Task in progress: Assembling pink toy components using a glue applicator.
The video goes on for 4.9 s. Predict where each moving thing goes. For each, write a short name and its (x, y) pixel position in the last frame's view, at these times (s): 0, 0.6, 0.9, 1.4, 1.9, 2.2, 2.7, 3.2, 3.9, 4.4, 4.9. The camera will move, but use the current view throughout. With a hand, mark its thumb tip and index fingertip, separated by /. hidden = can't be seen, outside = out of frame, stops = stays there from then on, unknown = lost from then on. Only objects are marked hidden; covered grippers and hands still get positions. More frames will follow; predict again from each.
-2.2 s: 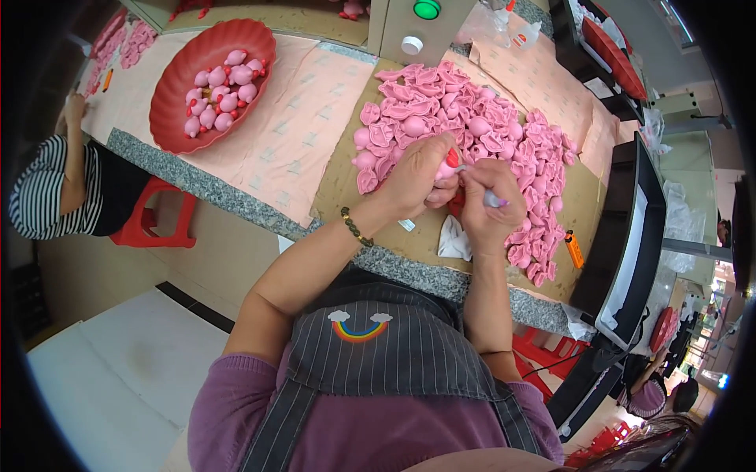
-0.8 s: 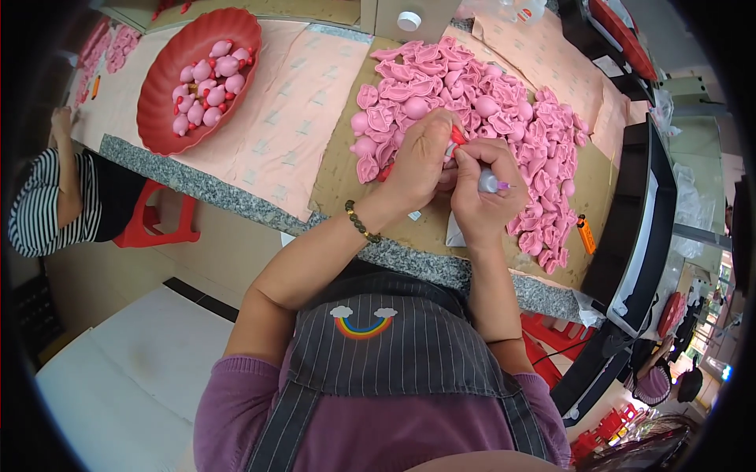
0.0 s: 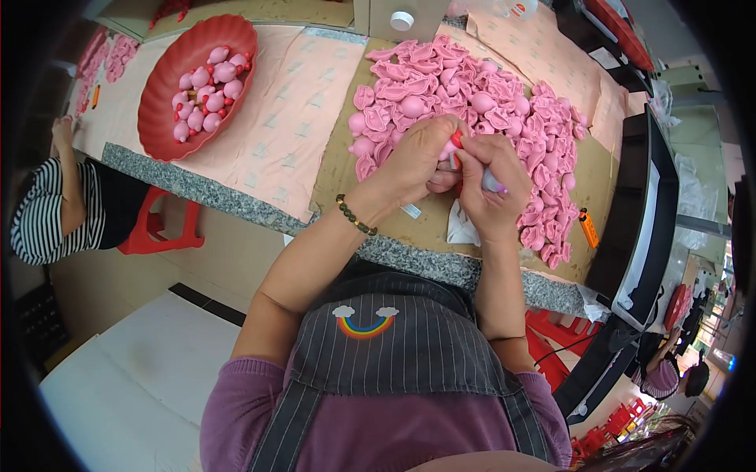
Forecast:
glue bottle with purple nozzle: (491, 182) (483, 186) (501, 182) (479, 198) (489, 190) (489, 189) (477, 197) (495, 177) (475, 201) (482, 191) (476, 196)
left hand: (450, 117)/(463, 137) (438, 106)/(456, 125) (444, 110)/(455, 139) (449, 111)/(465, 133) (450, 115)/(462, 143) (449, 116)/(460, 144) (445, 118)/(456, 141) stops

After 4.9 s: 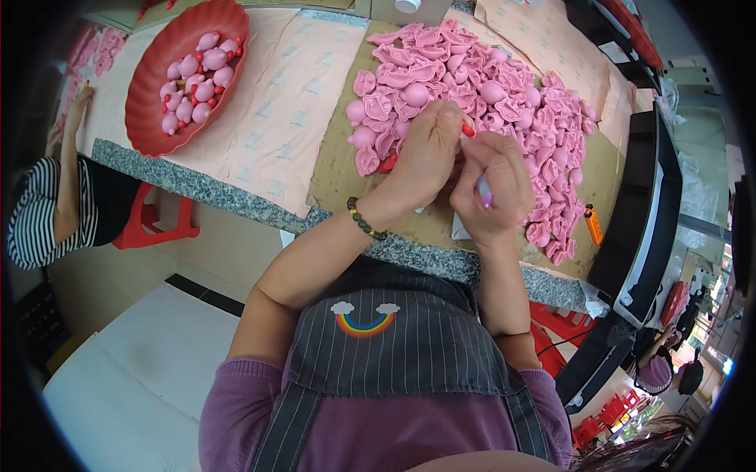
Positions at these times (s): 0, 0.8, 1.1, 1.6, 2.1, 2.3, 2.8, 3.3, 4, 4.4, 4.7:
pink round toy with red feet: (464, 135) (436, 112) (424, 99) (453, 90) (453, 92) (456, 97) (464, 124) (455, 130) (461, 138) stops
glue bottle with purple nozzle: (484, 190) (517, 180) (507, 178) (512, 177) (509, 175) (510, 176) (526, 175) (514, 176) (505, 165) (496, 169) (513, 166)
small gray scraping blade: hidden (490, 138) (477, 137) (484, 134) (482, 134) (481, 132) (493, 132) (477, 137) stops
left hand: (453, 109)/(461, 130) (426, 72)/(457, 97) (406, 62)/(441, 88) (429, 78)/(451, 68) (444, 94)/(456, 65) (449, 100)/(462, 73) (457, 108)/(473, 104) (441, 94)/(470, 112) (458, 108)/(475, 120) stops
right hand: (479, 147)/(474, 144) (499, 142)/(500, 139) (487, 143)/(489, 140) (491, 139)/(494, 139) (491, 139)/(495, 139) (492, 140)/(497, 137) (502, 138)/(507, 135) (486, 140)/(490, 137) stops

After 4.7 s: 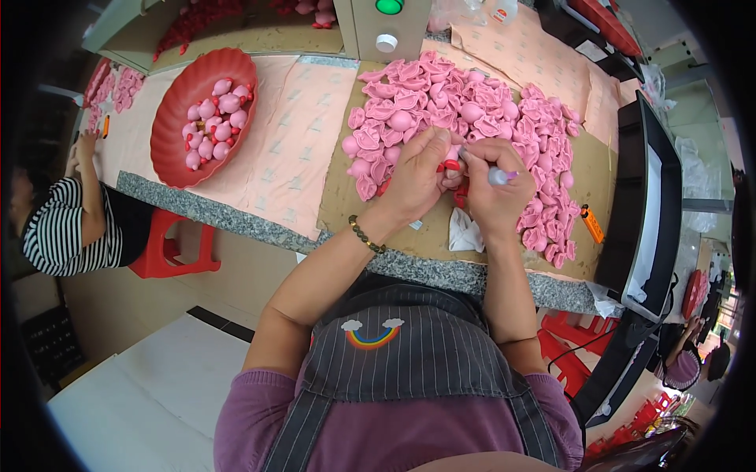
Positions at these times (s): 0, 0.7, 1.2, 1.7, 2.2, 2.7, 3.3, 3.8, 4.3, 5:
pink round toy with red feet: (451, 158) (447, 157) (290, 122) (208, 154) (207, 151) (194, 170) stops
glue bottle with purple nozzle: (497, 177) (482, 176) (502, 181) (489, 178) (485, 186) (485, 185) (477, 186) (483, 186) (474, 181) (463, 190)
small gray scraping blade: (462, 150) (464, 153) (466, 155) (454, 157) (454, 166) (452, 157) (447, 159) (449, 164) (436, 162) (430, 170)
flat silver blade strip: (416, 224) (416, 224) (416, 224) (416, 224) (416, 224) (416, 224) (408, 218) (324, 190) (162, 191) hidden
left hand: (444, 133)/(460, 140) (440, 131)/(456, 138) (288, 136)/(277, 127) (184, 164)/(188, 154) (185, 161)/(189, 149) (366, 208)/(364, 199) (391, 202)/(391, 194) (309, 200)/(300, 197) (164, 195)/(166, 195) (155, 172)/(156, 178)
right hand: (470, 155)/(470, 151) (466, 155)/(460, 152) (477, 156)/(477, 157) (466, 159)/(464, 156) (465, 166)/(463, 164) (463, 160)/(462, 159) (459, 165)/(456, 162) (461, 166)/(459, 163) (451, 165)/(451, 163) (448, 169)/(444, 168)

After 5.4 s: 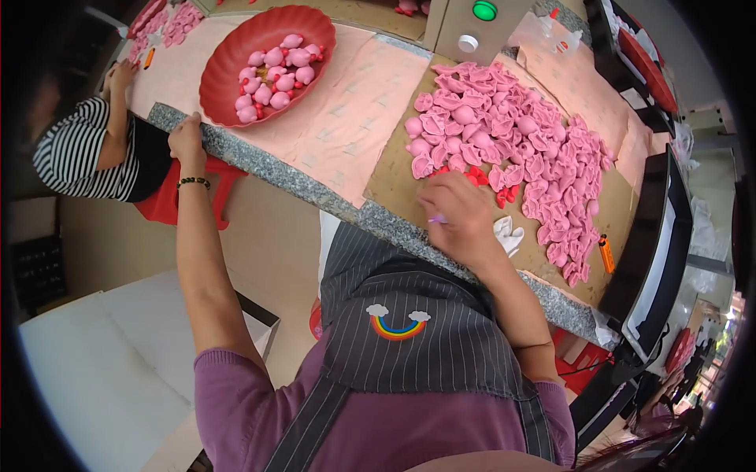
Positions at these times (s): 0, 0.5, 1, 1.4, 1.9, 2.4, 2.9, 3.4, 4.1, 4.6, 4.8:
glue bottle with purple nozzle: (442, 219) (451, 239) (517, 240) (504, 218) (523, 232) (511, 234) (497, 241) (512, 240) (500, 244) stops
pink toy shell: hidden (420, 172) (415, 171) (441, 211) (457, 213) (450, 206) (455, 203) (459, 205) (472, 207) stops
small red toy feet piece: hidden (501, 200) (501, 200) (498, 195) (495, 205) (481, 207) (470, 215) (485, 214) stops
left hand: (194, 111)/(194, 115) (308, 173)/(292, 160) (415, 173)/(417, 160) (445, 212)/(447, 201) (458, 213)/(459, 198) (456, 210)/(465, 195) (457, 204)/(461, 188) (459, 201)/(461, 194) (467, 209)/(470, 197) stops
right hand: (436, 199)/(432, 191) (448, 221)/(444, 211) (505, 223)/(506, 214) (503, 207)/(507, 201) (500, 214)/(506, 204) (479, 217)/(485, 204) (467, 221)/(474, 205) (483, 219)/(492, 203) (475, 221)/(485, 210) (480, 218)/(491, 210) (475, 216)/(484, 207)

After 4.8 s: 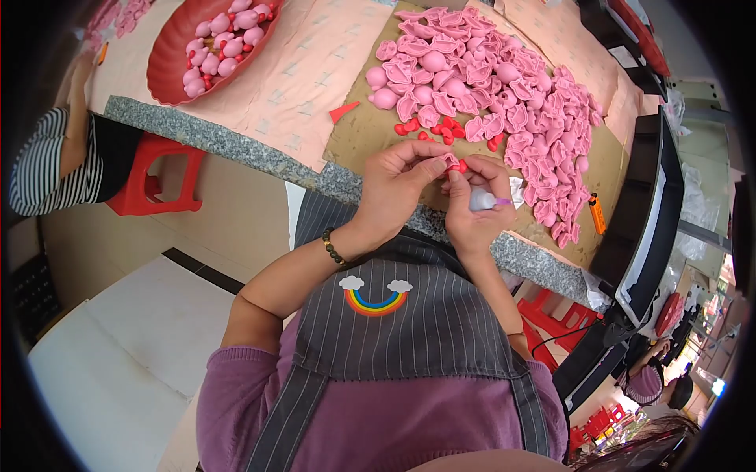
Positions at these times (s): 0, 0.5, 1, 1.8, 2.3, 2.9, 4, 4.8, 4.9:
glue bottle with purple nozzle: (482, 199) (486, 190) (490, 192) (494, 188) (515, 176) (509, 191) (499, 194) (516, 193) (525, 182)
pink toy shell: (449, 162) (450, 161) (454, 172) (439, 148) (440, 151) (440, 154) (441, 160) (442, 157) (419, 154)
small red toy feet piece: (458, 166) (439, 168) (437, 173) (424, 148) (423, 153) (425, 152) (428, 156) (427, 154) (404, 154)
left hand: (440, 162)/(448, 150) (447, 175)/(450, 147) (442, 181)/(442, 139) (427, 155)/(441, 133) (431, 163)/(441, 133) (429, 160)/(440, 140) (430, 166)/(442, 146) (436, 167)/(447, 140) (431, 171)/(444, 139)
right hand: (454, 170)/(464, 160) (454, 176)/(455, 164) (456, 176)/(457, 168) (477, 199)/(483, 164) (498, 184)/(512, 168) (484, 197)/(510, 181) (473, 199)/(501, 183) (493, 198)/(513, 181) (530, 195)/(531, 176)

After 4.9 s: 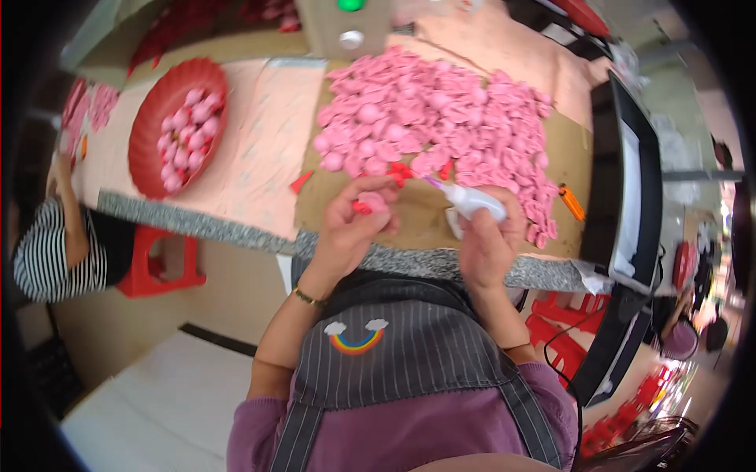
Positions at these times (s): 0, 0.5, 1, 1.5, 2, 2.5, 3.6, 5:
glue bottle with purple nozzle: (475, 203) (399, 220) (426, 211) (432, 212) (423, 214) (421, 222) stops
pink toy shell: (373, 204) (387, 204) (399, 204) (411, 204) (404, 205) (403, 213) stops
small red toy feet piece: (360, 208) (375, 206) (389, 204) (403, 202) (394, 204) (394, 212) stops
orange lighter: (572, 202) (572, 202) (575, 191) (479, 190) (469, 188) (470, 191) (462, 190) (460, 191)
left hand: (387, 217)/(393, 183) (412, 226)/(400, 204) (438, 227)/(427, 198) (446, 226)/(430, 202) (436, 224)/(429, 203) (431, 236)/(427, 216) stops
right hand: (481, 215)/(481, 195) (488, 208)/(493, 191) (577, 205)/(581, 190) (469, 201)/(477, 180) (457, 198)/(459, 182) (480, 169)/(461, 188) (472, 170)/(461, 195) (471, 173)/(461, 197)

